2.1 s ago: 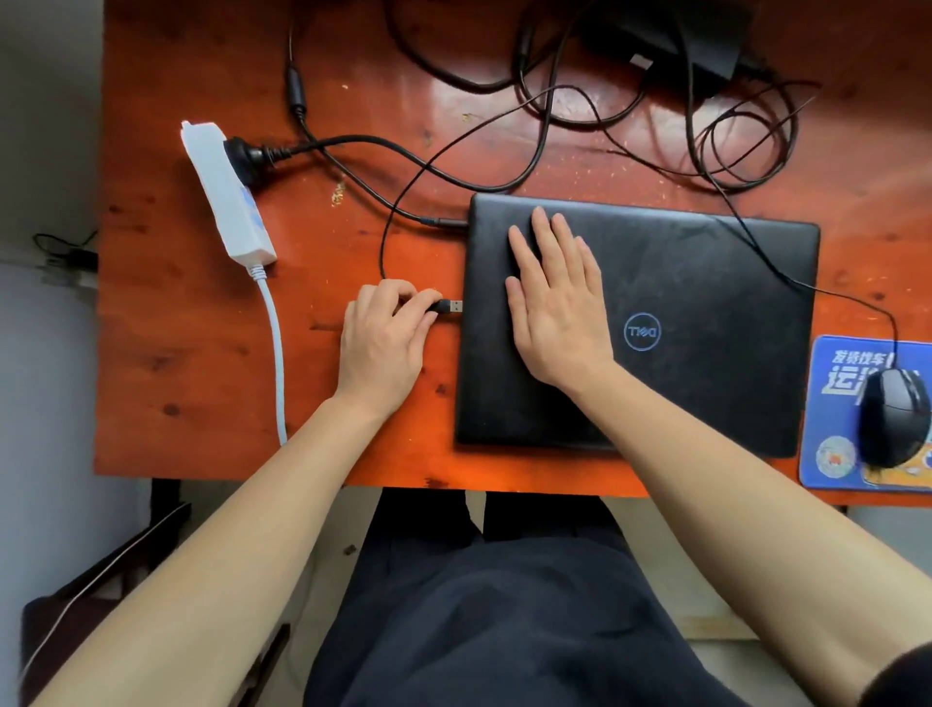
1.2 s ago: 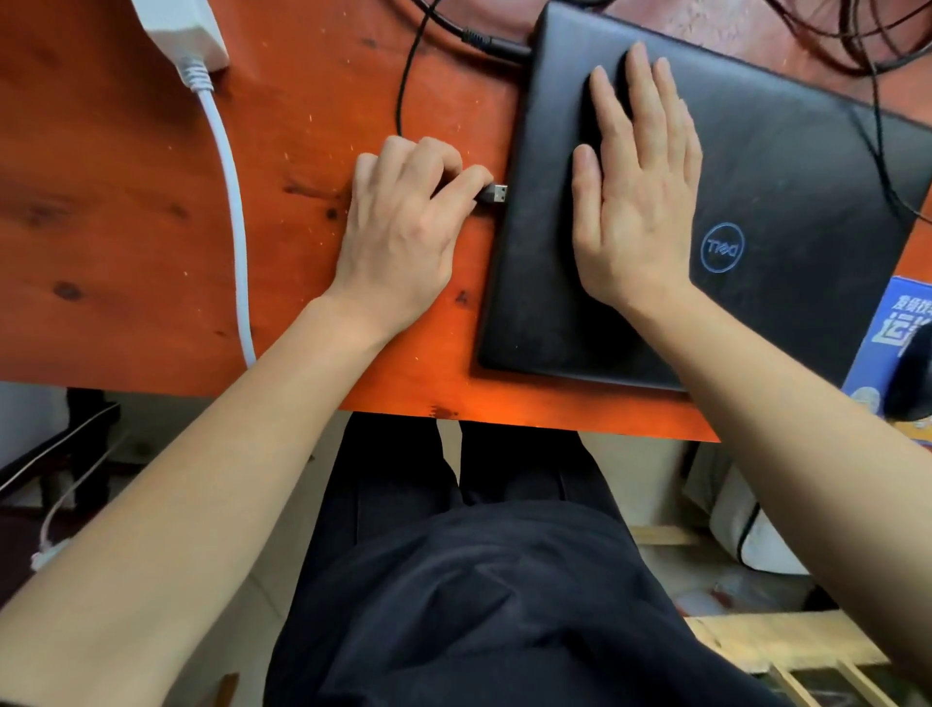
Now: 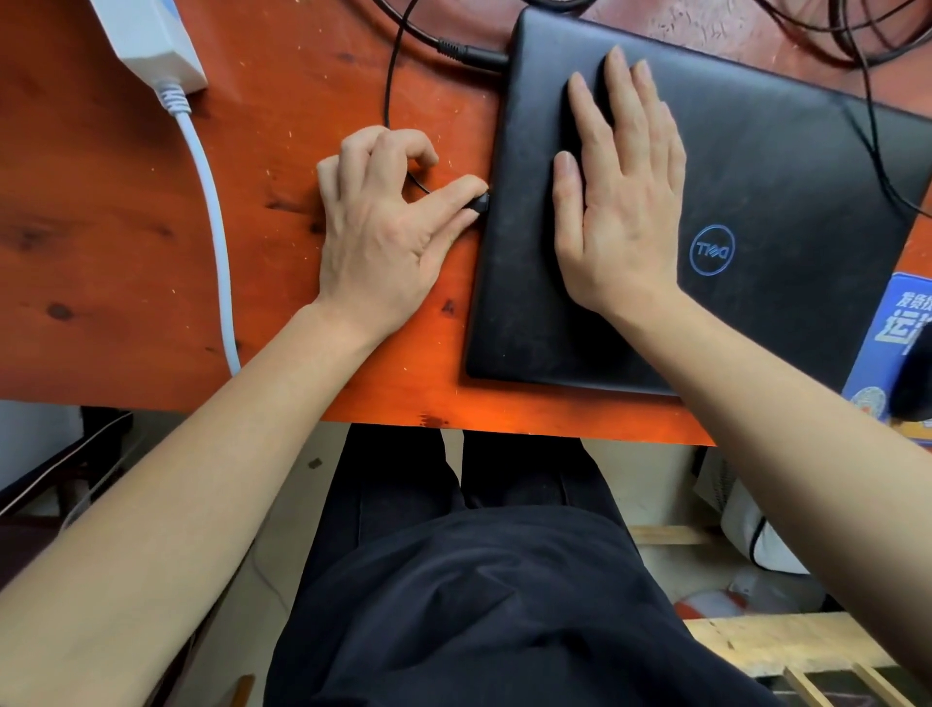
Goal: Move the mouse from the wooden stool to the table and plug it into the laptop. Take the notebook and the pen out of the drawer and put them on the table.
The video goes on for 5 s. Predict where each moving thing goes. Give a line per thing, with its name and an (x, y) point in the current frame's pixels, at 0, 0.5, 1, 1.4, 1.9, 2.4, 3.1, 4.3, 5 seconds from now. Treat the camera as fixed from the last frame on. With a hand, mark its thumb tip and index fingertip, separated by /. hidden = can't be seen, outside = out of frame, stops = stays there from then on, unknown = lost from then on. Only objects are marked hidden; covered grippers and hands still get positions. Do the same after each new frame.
left hand: (465, 193)/(467, 180) (447, 194)/(449, 175) (444, 206)/(450, 167) (452, 211)/(423, 115) unknown

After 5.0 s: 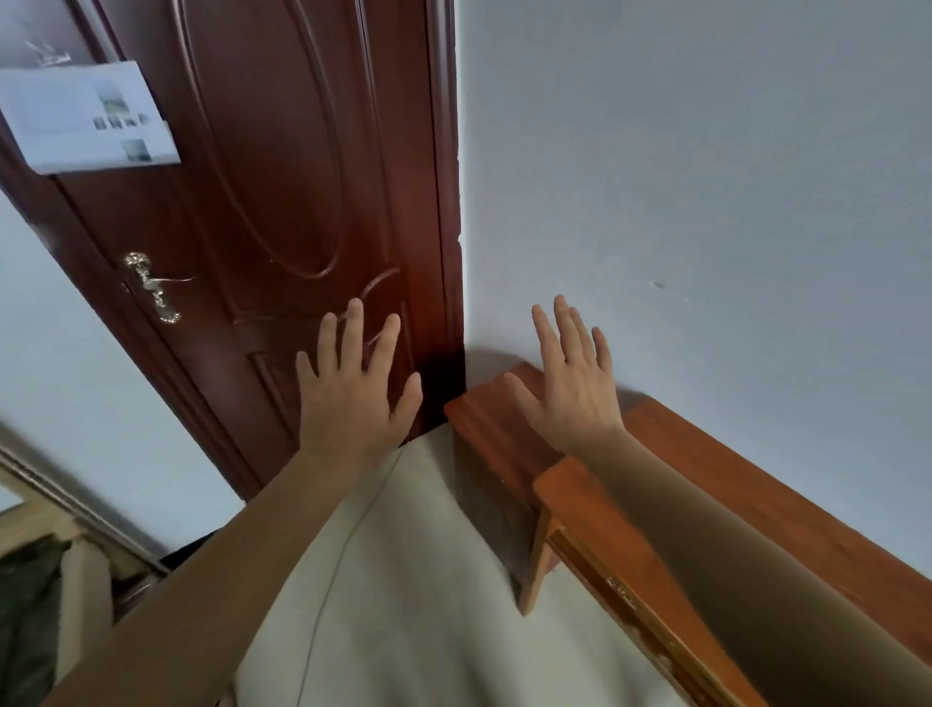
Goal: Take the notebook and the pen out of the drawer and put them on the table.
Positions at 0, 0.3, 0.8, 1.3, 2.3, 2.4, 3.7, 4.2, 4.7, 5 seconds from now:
wooden cabinet drawer: (488, 488) (488, 488) (488, 488) (488, 488) (488, 488) (488, 488) (468, 490) stops
left hand: (409, 380)/(384, 326) (427, 314)/(415, 275) (455, 235)/(454, 212) (477, 286)/(493, 271) (447, 430)/(440, 408) (448, 435)/(446, 417) (422, 460)/(423, 446) (421, 442)/(431, 435) (455, 463)/(461, 453) (457, 462)/(465, 449)
right hand: (509, 366)/(540, 306) (502, 308)/(531, 266) (516, 250)/(544, 218) (520, 318)/(561, 296) (488, 489)/(511, 501) (491, 501)/(521, 514) (485, 521)/(493, 546) (484, 520)/(512, 528) (472, 505)/(476, 508) (469, 501)/(477, 509)

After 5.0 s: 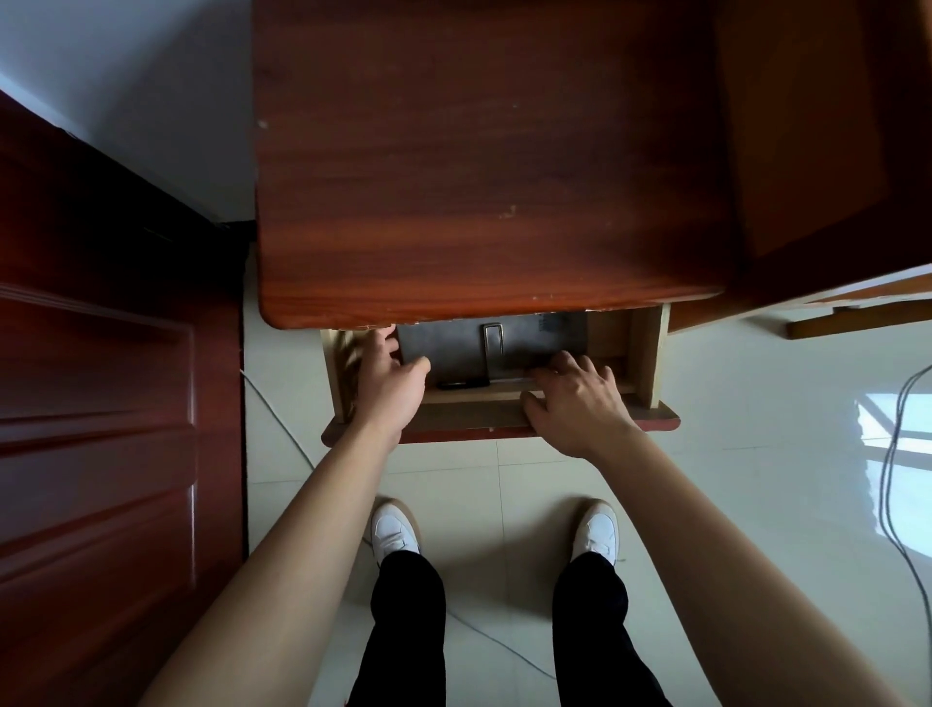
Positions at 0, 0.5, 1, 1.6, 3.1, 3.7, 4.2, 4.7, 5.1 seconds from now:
wooden cabinet drawer: (498, 383) (498, 383) (498, 383) (498, 383) (497, 375) (512, 328) (552, 314) (552, 314) hidden
gray ring-bound notebook: (491, 348) (491, 347) (510, 346) (509, 370) (464, 228) (464, 228) (465, 227) (471, 320) (493, 365)
black and clear pen: (488, 382) (516, 384) (547, 391) (602, 425) (580, 490) (575, 387) (585, 358) (600, 444) (804, 588)
left hand: (421, 361)/(393, 323) (421, 353)/(401, 330) (456, 343)/(438, 337) (410, 364)/(435, 389) (387, 420)/(397, 419) (350, 349)/(384, 330) (380, 284)/(400, 300) (397, 381)/(390, 393) (267, 224)/(341, 269)
right hand: (526, 390)/(532, 376) (539, 392)/(551, 395) (550, 400)/(559, 408) (641, 405)/(618, 423) (622, 435)/(580, 438) (629, 338)/(591, 340) (626, 321)/(606, 324) (556, 350)/(555, 313) (685, 423)/(668, 312)

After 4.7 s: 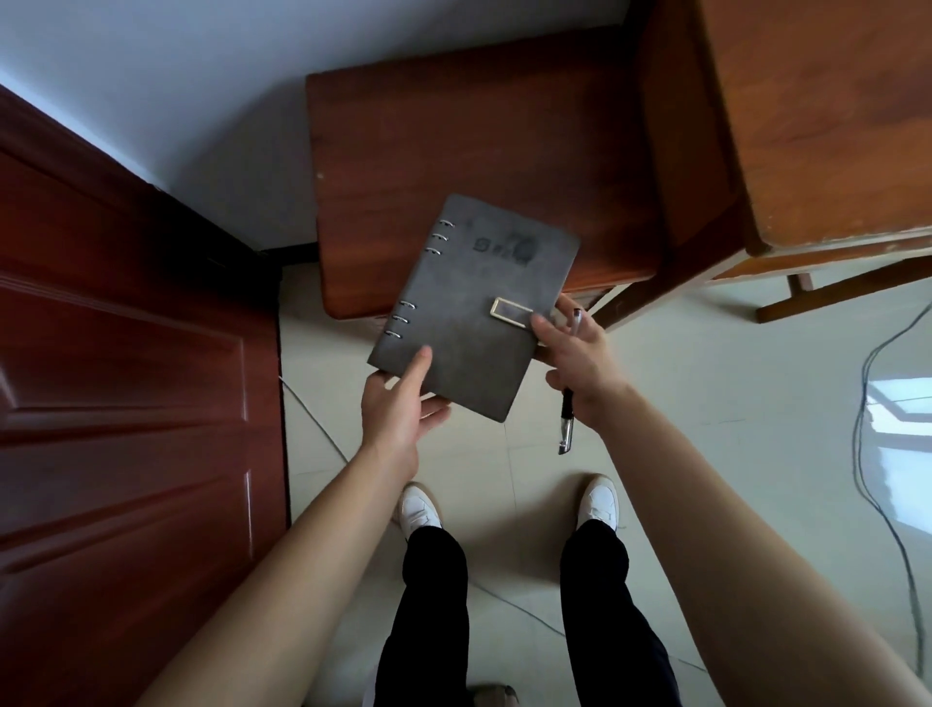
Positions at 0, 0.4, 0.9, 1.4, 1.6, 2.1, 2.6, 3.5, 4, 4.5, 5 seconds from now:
gray ring-bound notebook: (475, 306) (489, 326) outside hidden hidden hidden hidden hidden hidden hidden hidden
black and clear pen: (569, 383) (655, 413) outside hidden hidden hidden hidden hidden hidden hidden hidden
left hand: (425, 347)/(419, 362) (362, 241)/(394, 267) unknown
right hand: (534, 318)/(533, 294) (584, 328)/(574, 273) unknown

